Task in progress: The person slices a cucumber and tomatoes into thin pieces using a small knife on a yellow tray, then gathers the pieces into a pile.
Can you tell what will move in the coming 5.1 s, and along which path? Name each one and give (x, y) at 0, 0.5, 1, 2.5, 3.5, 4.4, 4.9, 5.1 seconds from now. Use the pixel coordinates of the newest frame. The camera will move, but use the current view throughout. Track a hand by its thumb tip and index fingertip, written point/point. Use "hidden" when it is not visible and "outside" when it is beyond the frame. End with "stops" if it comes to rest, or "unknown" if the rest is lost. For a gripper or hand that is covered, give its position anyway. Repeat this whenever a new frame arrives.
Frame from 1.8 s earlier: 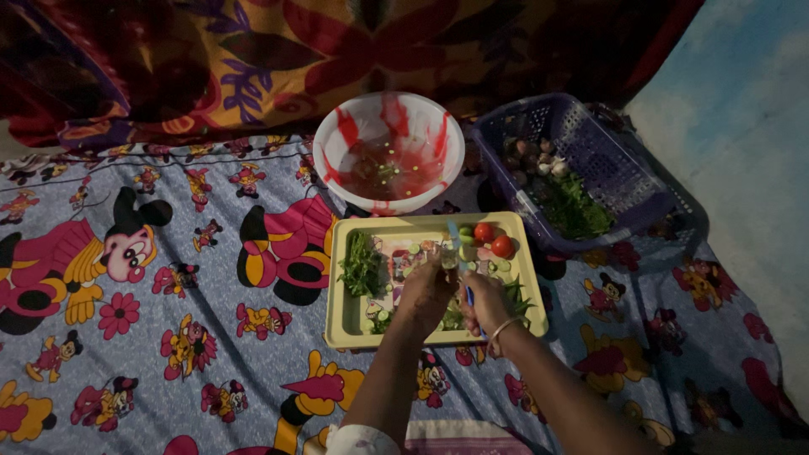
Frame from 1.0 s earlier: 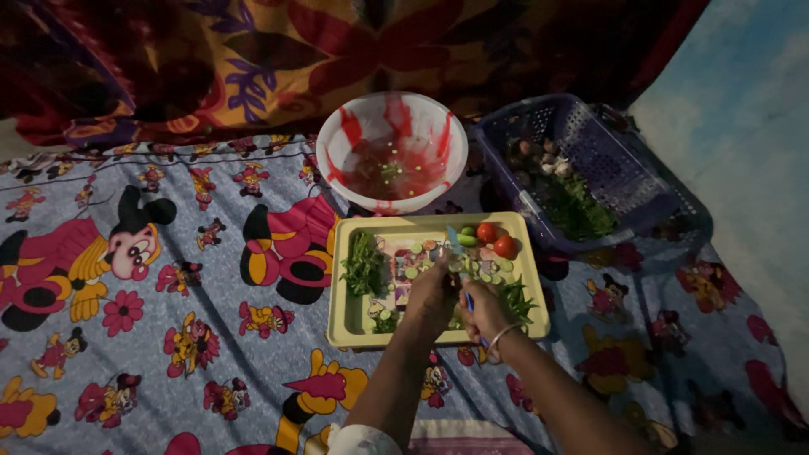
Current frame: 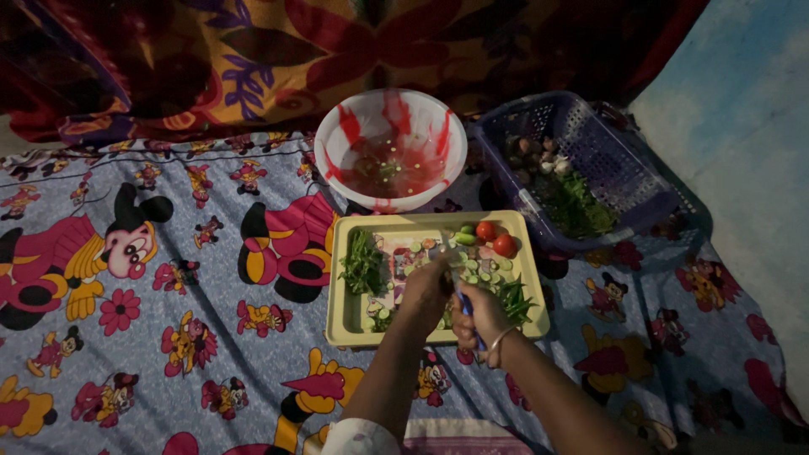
left hand: (442, 257)/(453, 267) (448, 260)/(456, 274) (444, 251)/(453, 268) (446, 257)/(451, 274) (440, 250)/(447, 258) (437, 243)/(447, 255) (436, 248)/(444, 255) (464, 281)/(466, 270)
right hand: (462, 281)/(458, 304) (467, 278)/(470, 296) (472, 268)/(465, 292) (466, 277)/(465, 302) (466, 271)/(467, 290) (468, 266)/(464, 293) (468, 272)/(461, 298) (476, 270)/(472, 296)

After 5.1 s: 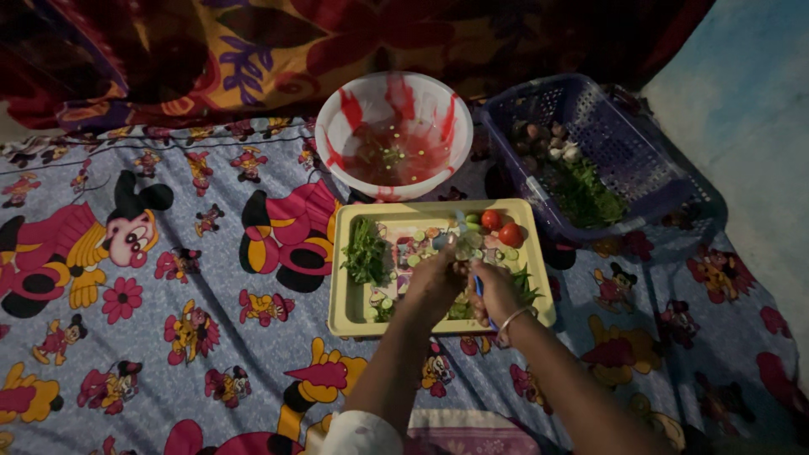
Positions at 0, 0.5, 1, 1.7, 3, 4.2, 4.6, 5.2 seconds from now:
small blue-handled knife: (471, 264) (463, 273) (457, 276) (464, 284) (467, 263) (472, 265) (473, 266) (459, 279)
left hand: (465, 271)/(467, 260) (445, 241)/(450, 259) (445, 245)/(449, 255) (438, 249)/(443, 250) (447, 238)/(452, 235) (453, 244)/(454, 240) (459, 245)/(456, 246) (446, 253)/(443, 250)
right hand: (477, 260)/(473, 287) (469, 264)/(465, 291) (460, 271)/(458, 294) (463, 275)/(471, 296) (465, 268)/(464, 276) (471, 277)/(468, 282) (472, 272)/(468, 289) (460, 289)/(460, 297)

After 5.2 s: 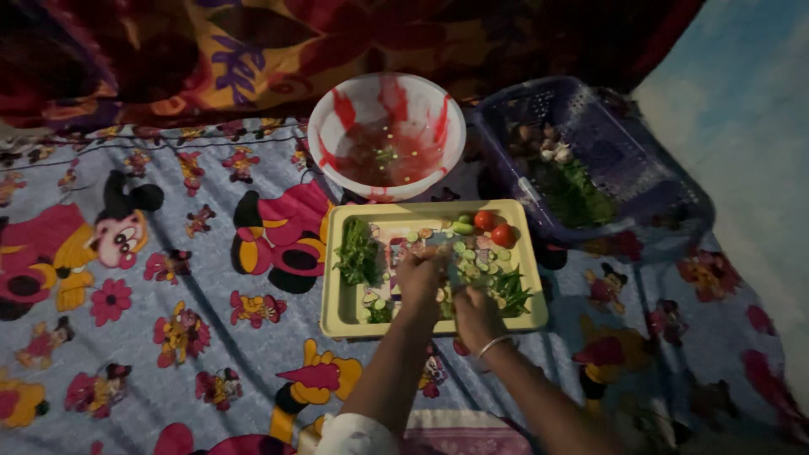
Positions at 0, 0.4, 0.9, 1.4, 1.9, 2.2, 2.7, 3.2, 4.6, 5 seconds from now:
small blue-handled knife: (456, 281) (452, 282) (459, 282) (465, 281) (467, 280) (467, 280) (473, 267) (500, 244) (464, 264) (458, 268)
small green cucumber: (442, 257) (447, 258) (450, 258) (442, 257) (448, 262) (448, 265) (457, 260) (461, 261) (448, 274) (448, 274)
left hand: (443, 255)/(441, 252) (449, 254)/(439, 255) (450, 247)/(455, 240) (431, 242)/(440, 239) (449, 251)/(450, 238) (447, 253)/(444, 246) (445, 259)/(446, 248) (455, 259)/(459, 251) (446, 264)/(437, 249) (447, 267)/(443, 263)
right hand: (456, 291)/(457, 299) (452, 290)/(446, 303) (465, 276)/(462, 295) (466, 274)/(470, 293) (471, 270)/(469, 288) (471, 272)/(469, 291) (472, 265)/(463, 283) (466, 260)/(474, 248) (456, 286)/(463, 268) (463, 288)/(464, 268)

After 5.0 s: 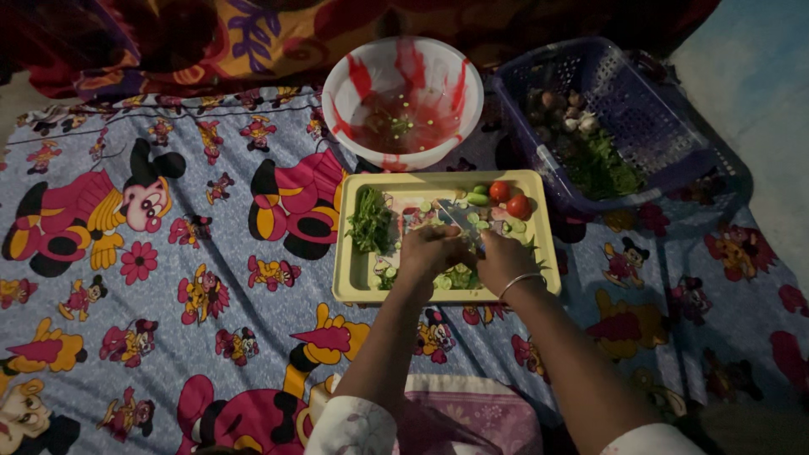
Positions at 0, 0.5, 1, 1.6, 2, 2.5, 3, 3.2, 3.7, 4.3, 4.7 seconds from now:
small blue-handled knife: (471, 239) (470, 236) (476, 238) (469, 259) (477, 266) (485, 273) (492, 279) (491, 268) (471, 236) (472, 246) (462, 239)
small light green cucumber: (478, 198) (478, 198) (478, 198) (478, 198) (478, 198) (481, 199) (468, 172) (456, 198) (453, 220) (457, 235) (455, 235)
left hand: (459, 238)/(456, 234) (457, 239)/(454, 234) (463, 240)/(461, 240) (460, 259)/(456, 269) (436, 251)/(430, 252) (488, 220)/(486, 204) (474, 181)/(461, 167) (462, 207)/(460, 197) (446, 205)/(459, 225) (453, 217)/(461, 231) (453, 219)/(461, 230)
right hand: (477, 259)/(477, 239) (474, 257)/(478, 252) (477, 261)/(489, 248) (470, 280)/(476, 279) (475, 274)/(476, 247) (485, 282)/(485, 257) (492, 285)/(503, 269) (497, 270)/(493, 270) (474, 220)/(471, 247) (467, 217)/(484, 220) (462, 213)/(461, 237)

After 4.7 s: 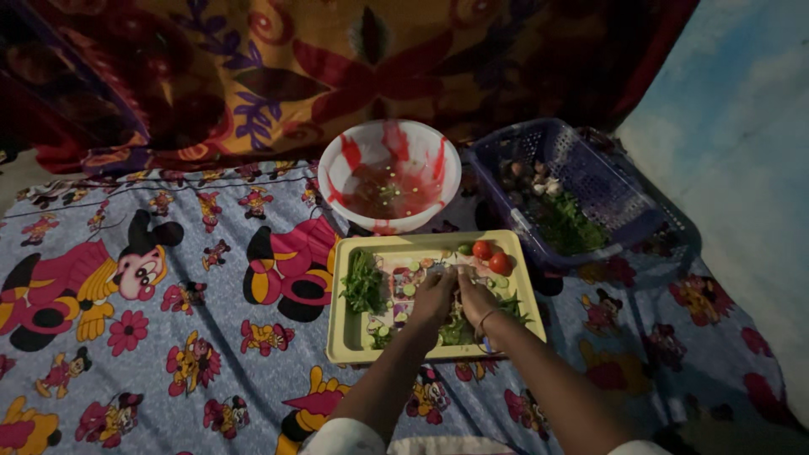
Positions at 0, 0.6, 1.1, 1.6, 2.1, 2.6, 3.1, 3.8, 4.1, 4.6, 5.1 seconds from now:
small blue-handled knife: (459, 288) (458, 282) (457, 282) (458, 282) (457, 282) (458, 275) (458, 277) (464, 270) stops
right hand: (458, 264)/(457, 287) (462, 267)/(462, 287) (462, 267)/(470, 289) (460, 269)/(465, 302) (461, 268)/(465, 295) (462, 264)/(462, 292) (462, 265)/(461, 289) (462, 266)/(462, 282) (462, 264)/(457, 284) (458, 268)/(462, 288) (457, 270)/(465, 290)

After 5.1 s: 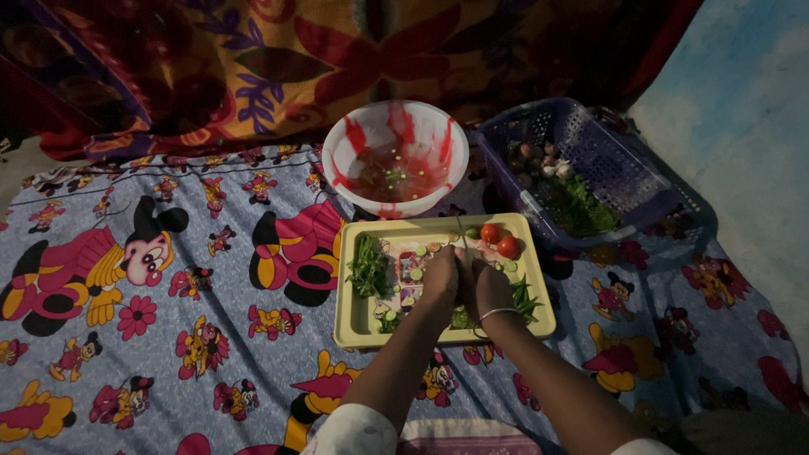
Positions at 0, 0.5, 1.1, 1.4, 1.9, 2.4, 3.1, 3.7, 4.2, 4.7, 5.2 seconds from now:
left hand: (448, 247)/(463, 261) (450, 249)/(456, 252) (451, 242)/(462, 257) (452, 241)/(468, 260) (462, 248)/(479, 257) (461, 240)/(465, 250) (462, 242)/(482, 252) (459, 236)/(467, 245) (454, 240)/(471, 252) (456, 247)/(475, 257) (455, 244)/(471, 251)
right hand: (458, 254)/(466, 275) (463, 251)/(467, 272) (469, 246)/(467, 244) (463, 251)/(466, 247) (460, 253)/(476, 254) (465, 252)/(479, 267) (463, 254)/(482, 250) (467, 249)/(479, 260) (463, 252)/(474, 253) (462, 256)/(481, 258) (460, 253)/(480, 260)

